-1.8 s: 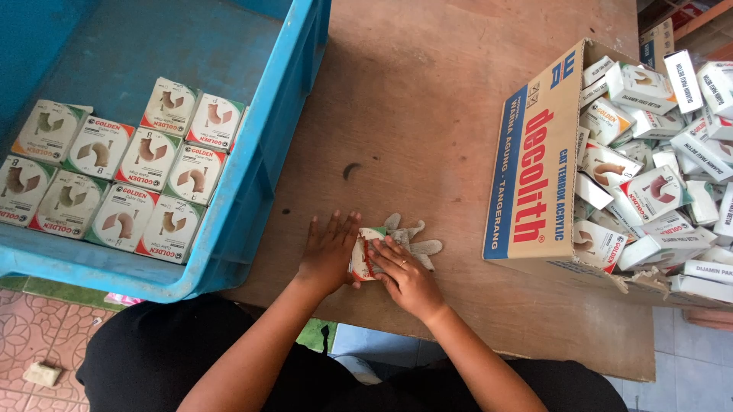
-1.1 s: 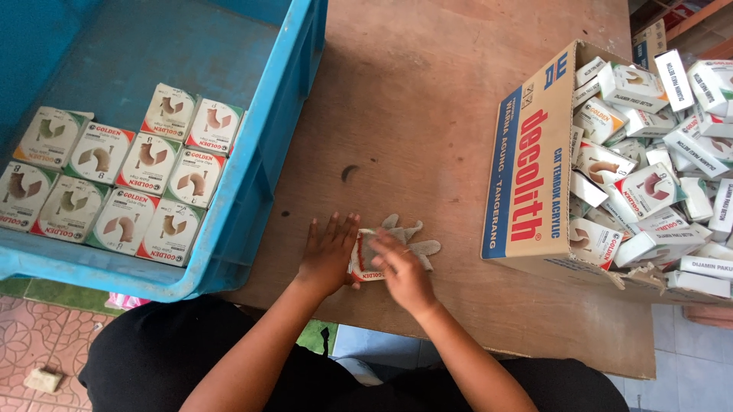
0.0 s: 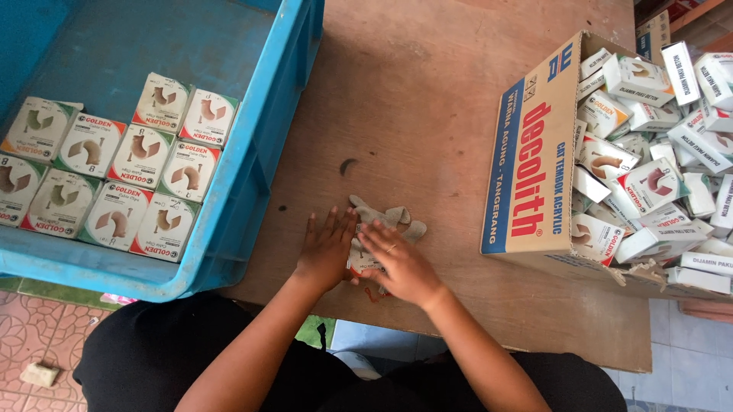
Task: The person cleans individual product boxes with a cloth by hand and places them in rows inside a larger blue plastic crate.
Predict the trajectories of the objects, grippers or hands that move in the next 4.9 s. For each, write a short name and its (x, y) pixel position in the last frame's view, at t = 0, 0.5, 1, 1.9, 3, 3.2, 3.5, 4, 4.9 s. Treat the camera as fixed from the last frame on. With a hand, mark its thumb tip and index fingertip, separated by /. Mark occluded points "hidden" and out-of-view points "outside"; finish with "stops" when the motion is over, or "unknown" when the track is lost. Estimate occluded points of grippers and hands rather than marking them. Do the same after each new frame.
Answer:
right hand: (359, 273)/(355, 235) (371, 289)/(367, 232) (381, 270)/(375, 251) (361, 278)/(367, 229) (373, 290)/(369, 258) (351, 299)/(349, 259) (358, 268)/(363, 233) (348, 288)/(351, 247) (352, 276)/(354, 244)

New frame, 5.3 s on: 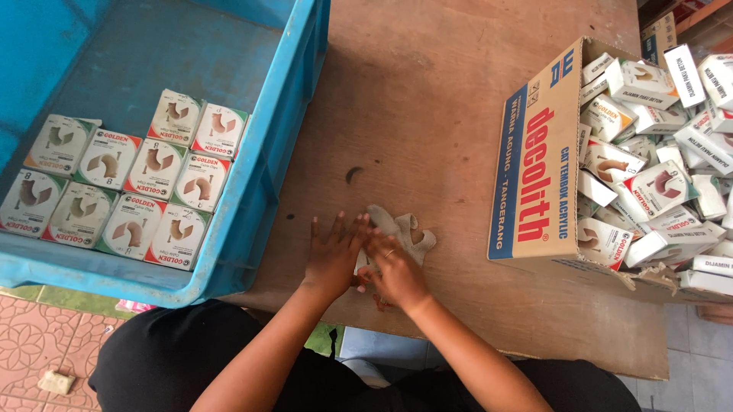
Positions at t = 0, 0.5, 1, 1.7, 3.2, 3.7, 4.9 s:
small white Golden product box: (370, 254) (373, 256) (371, 258) (375, 255) (393, 257) (417, 233) (124, 58)
grey cloth glove with red cuff: (401, 241) (402, 248) (399, 249) (410, 254) stops
left hand: (363, 291)/(365, 220) (364, 289)/(368, 227) (370, 293)/(368, 229) (369, 290)/(368, 231) (381, 294)/(388, 232) (392, 280)/(407, 193) (116, 96)/(116, 26)
right hand: (358, 269)/(363, 244) (367, 308)/(370, 272) (372, 312)/(367, 286) (364, 292)/(370, 225) (401, 292)/(395, 233) (416, 277)/(420, 189) (147, 94)/(125, 23)

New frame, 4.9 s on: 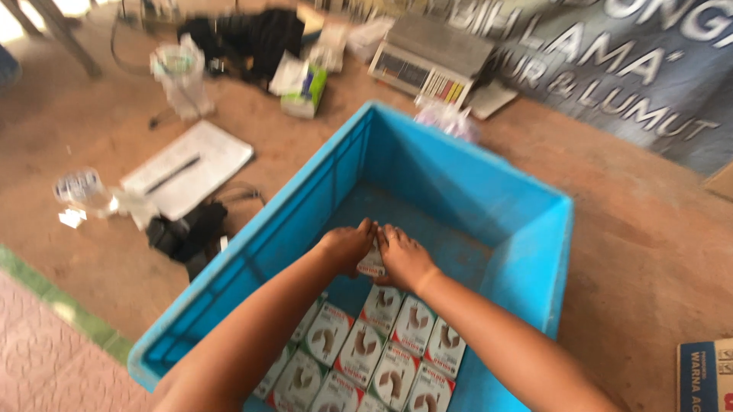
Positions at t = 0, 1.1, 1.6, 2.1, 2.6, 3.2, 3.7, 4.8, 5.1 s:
small white Golden product box: (372, 256) (355, 295) (355, 294) (355, 293) stops
left hand: (353, 279)/(371, 229) (353, 285)/(357, 271) (350, 286)/(360, 268) (352, 289)/(357, 273) (360, 287)/(365, 258) (512, 342)/(517, 263) outside outside outside
right hand: (376, 283)/(380, 229) (360, 296)/(368, 276) (361, 298)/(370, 277) (363, 300)/(369, 277) (363, 294)/(373, 258) (500, 337)/(498, 265) outside outside outside

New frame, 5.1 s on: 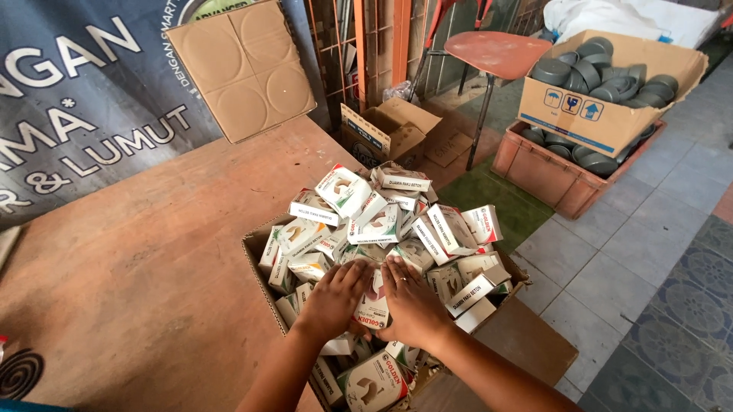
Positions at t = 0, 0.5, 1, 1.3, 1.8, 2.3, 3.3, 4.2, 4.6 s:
small white Golden product box: (372, 298) (365, 297) (261, 406) outside outside outside outside outside outside
left hand: (367, 334)/(371, 267) (366, 340)/(361, 264) outside/(242, 379) outside outside outside outside outside outside
right hand: (376, 337)/(383, 264) (372, 338)/(371, 270) outside/(256, 379) outside outside outside outside outside outside

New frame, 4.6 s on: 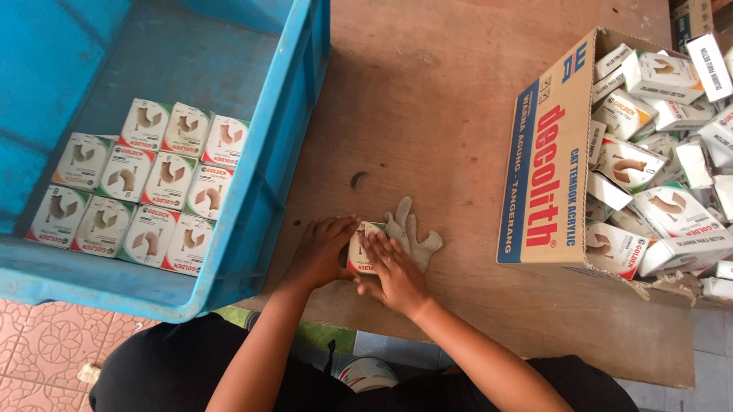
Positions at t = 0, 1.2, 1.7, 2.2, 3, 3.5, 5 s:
left hand: (357, 278)/(358, 225) (357, 277)/(359, 222) (359, 280)/(361, 202) (360, 281)/(360, 202) (358, 280)/(363, 216) stops
right hand: (355, 294)/(363, 244) (354, 281)/(357, 238) (349, 291)/(350, 247) (354, 264)/(356, 232) (363, 267)/(365, 238) (350, 267)/(355, 230) (372, 295)/(369, 260)

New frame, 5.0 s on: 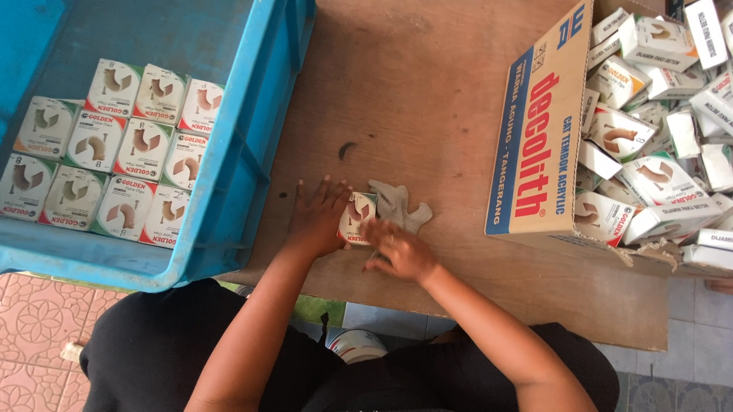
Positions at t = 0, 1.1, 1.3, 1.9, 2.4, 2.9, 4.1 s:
right hand: (362, 267)/(359, 232) (350, 266)/(345, 246) (341, 246)/(340, 221) (340, 223)/(343, 199) (355, 239)/(360, 211) (341, 271)/(345, 243) (353, 242)/(353, 213)

